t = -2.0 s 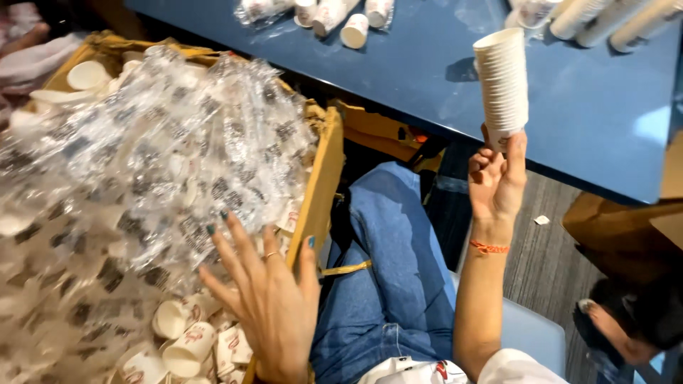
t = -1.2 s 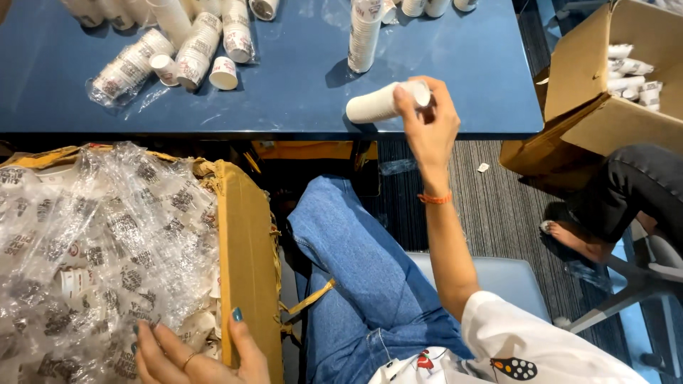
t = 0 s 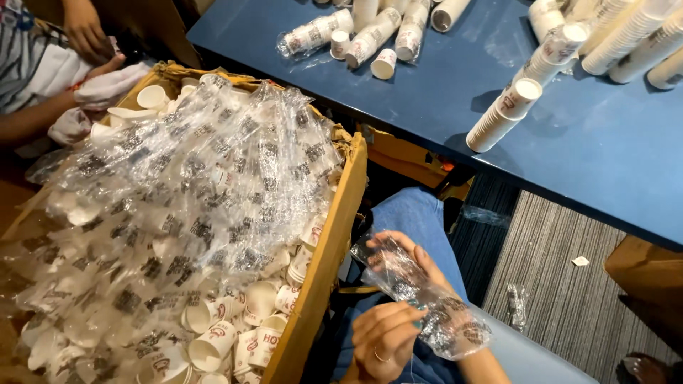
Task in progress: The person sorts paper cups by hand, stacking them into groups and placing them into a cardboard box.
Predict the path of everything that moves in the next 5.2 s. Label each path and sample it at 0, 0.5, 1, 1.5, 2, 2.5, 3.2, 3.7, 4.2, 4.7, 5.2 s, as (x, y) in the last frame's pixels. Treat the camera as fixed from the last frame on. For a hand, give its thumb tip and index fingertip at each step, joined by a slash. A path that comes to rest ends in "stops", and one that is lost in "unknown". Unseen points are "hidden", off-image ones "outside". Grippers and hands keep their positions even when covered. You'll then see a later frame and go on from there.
clear plastic sleeve: (422, 297) (423, 294) (422, 307) (412, 321) (409, 326) (396, 325) (404, 284) (389, 271) (387, 262) (437, 152) (522, 48)
left hand: (420, 328)/(413, 327) (443, 331)/(427, 322) (391, 279)/(373, 255) (375, 272)/(373, 266) (378, 271)/(378, 263) (385, 271)/(382, 258) (371, 266)/(379, 241) (383, 274)/(374, 245) (387, 267)/(379, 242) (471, 162)/(472, 136) (511, 81)/(503, 60)
right hand: (417, 242)/(378, 239) (404, 251)/(395, 239) (406, 253)/(402, 242) (402, 260)/(390, 253) (389, 269)/(370, 260) (402, 262)/(391, 250) (403, 264)/(394, 252) (402, 260)/(390, 251) (406, 264)/(393, 252) (532, 146)/(531, 135) (541, 91)/(536, 79)

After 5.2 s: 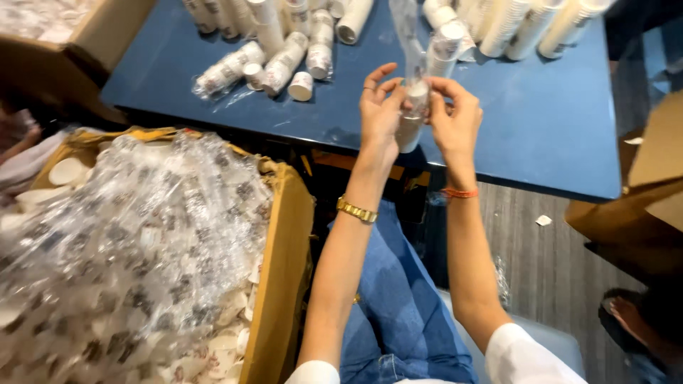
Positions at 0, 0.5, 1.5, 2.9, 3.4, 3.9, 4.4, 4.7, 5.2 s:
tall stack of white paper cups: (412, 115) (412, 115) (410, 112) (358, 222) (368, 244) (379, 246) (394, 241) (398, 240) (403, 246)
clear plastic sleeve: (409, 53) (432, 66) (414, 102) (360, 216) (370, 240) (382, 240) (394, 238) (396, 238) (401, 247)
left hand: (409, 86)/(397, 67) (410, 89)/(396, 75) (392, 136)/(389, 118) (352, 251)/(353, 238) (361, 278)/(356, 267) (366, 275)/(363, 271) (391, 279)/(386, 270) (399, 280)/(396, 273) (417, 302)/(419, 290)
right hand: (437, 92)/(429, 81) (438, 101)/(431, 94) (420, 138)/(423, 131) (381, 243)/(379, 234) (392, 267)/(389, 255) (383, 275)/(402, 246) (405, 263)/(409, 237) (410, 266)/(410, 242) (417, 262)/(418, 244)

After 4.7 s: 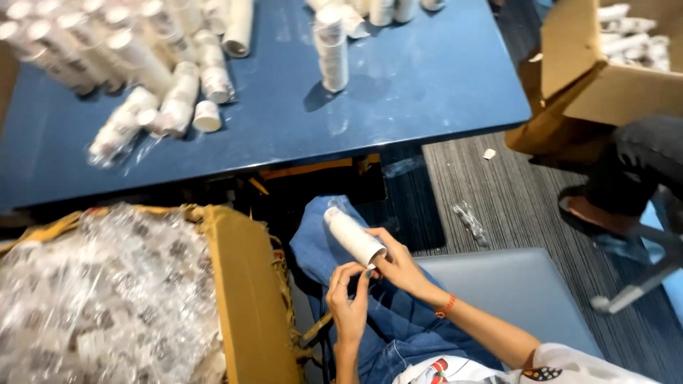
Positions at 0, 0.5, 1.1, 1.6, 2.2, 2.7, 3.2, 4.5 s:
tall stack of white paper cups: (353, 236) (354, 242) (369, 277) (356, 267) (350, 265) (347, 275) (346, 280) (403, 65)
clear plastic sleeve: (352, 234) (354, 242) (366, 275) (354, 267) (350, 265) (347, 275) (346, 280) (403, 65)
left hand: (367, 272)/(362, 267) (390, 286)/(387, 274) (376, 288)/(369, 261) (353, 271)/(347, 251) (344, 274)/(343, 260) (334, 284)/(334, 272) (328, 296)/(324, 292) outside
right hand: (374, 254)/(367, 231) (378, 249)/(374, 231) (383, 277)/(373, 259) (369, 278)/(365, 266) (366, 284)/(358, 272) (355, 307)/(351, 294) (366, 296)/(357, 254) (378, 117)/(419, 85)

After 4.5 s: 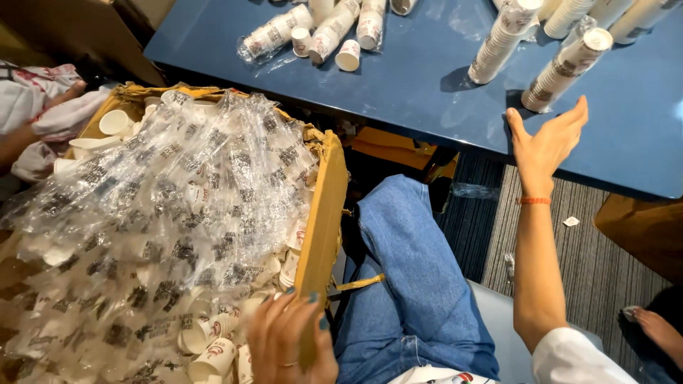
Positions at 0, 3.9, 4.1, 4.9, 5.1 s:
short stack of printed paper cups: hidden hidden hidden (178, 285) (197, 285)
right hand: (511, 118)/(575, 101) (234, 291)/(215, 243) (239, 284)/(208, 244) (256, 331)/(233, 301) (275, 315)/(257, 297)

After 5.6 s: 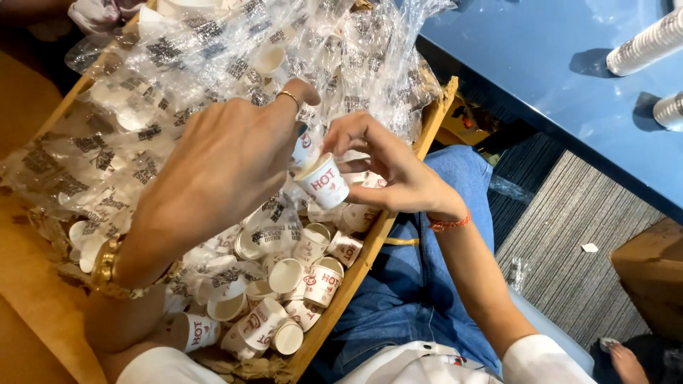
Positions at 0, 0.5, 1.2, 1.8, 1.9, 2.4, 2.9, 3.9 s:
short stack of printed paper cups: (303, 144) (316, 150) (281, 141) (291, 171) (295, 166) (304, 171) (316, 190) (288, 185)
paper cup with red print: (322, 181) (321, 163) hidden hidden hidden hidden hidden hidden
paper cup with red print: hidden hidden hidden hidden hidden (302, 235) (312, 216) hidden
left hand: (264, 133)/(296, 96) (298, 120)/(306, 109) (289, 116)/(290, 80) (244, 143)/(283, 96) (254, 152)/(280, 96) (283, 173)/(298, 113) (290, 171)/(307, 133) (302, 251)/(321, 186)
right hand: (347, 193)/(337, 152) (340, 180)/(324, 132) (330, 230)/(323, 216) (301, 259)/(294, 248) (296, 262)/(286, 252) (312, 230)/(314, 211) (320, 210)/(324, 155) (326, 300)/(306, 258)

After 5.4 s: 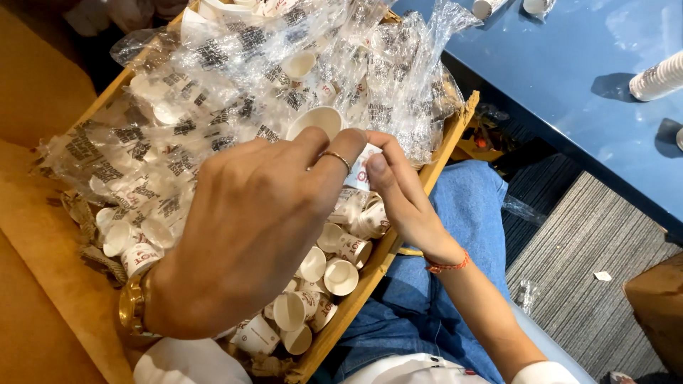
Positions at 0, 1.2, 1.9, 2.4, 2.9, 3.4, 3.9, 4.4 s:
short stack of printed paper cups: (318, 133) (342, 154) (332, 140) (335, 148) (322, 127) (307, 113) (314, 107) (326, 129)
few nested paper cups: hidden hidden hidden hidden (332, 259) (347, 217) (340, 210) (342, 208)
left hand: (321, 164)/(350, 124) (346, 185)/(360, 167) (339, 186)/(362, 139) (332, 204)/(354, 154) (331, 193)/(349, 120) (311, 170)/(339, 103) (311, 147)/(333, 106) (327, 201)/(334, 123)
right hand: (374, 164)/(358, 146) (358, 200)/(368, 146) (338, 279)/(330, 256) (344, 268)/(346, 258) (329, 250)/(328, 240) (346, 225)/(330, 206) (353, 205)/(338, 186) (355, 204)/(341, 180)

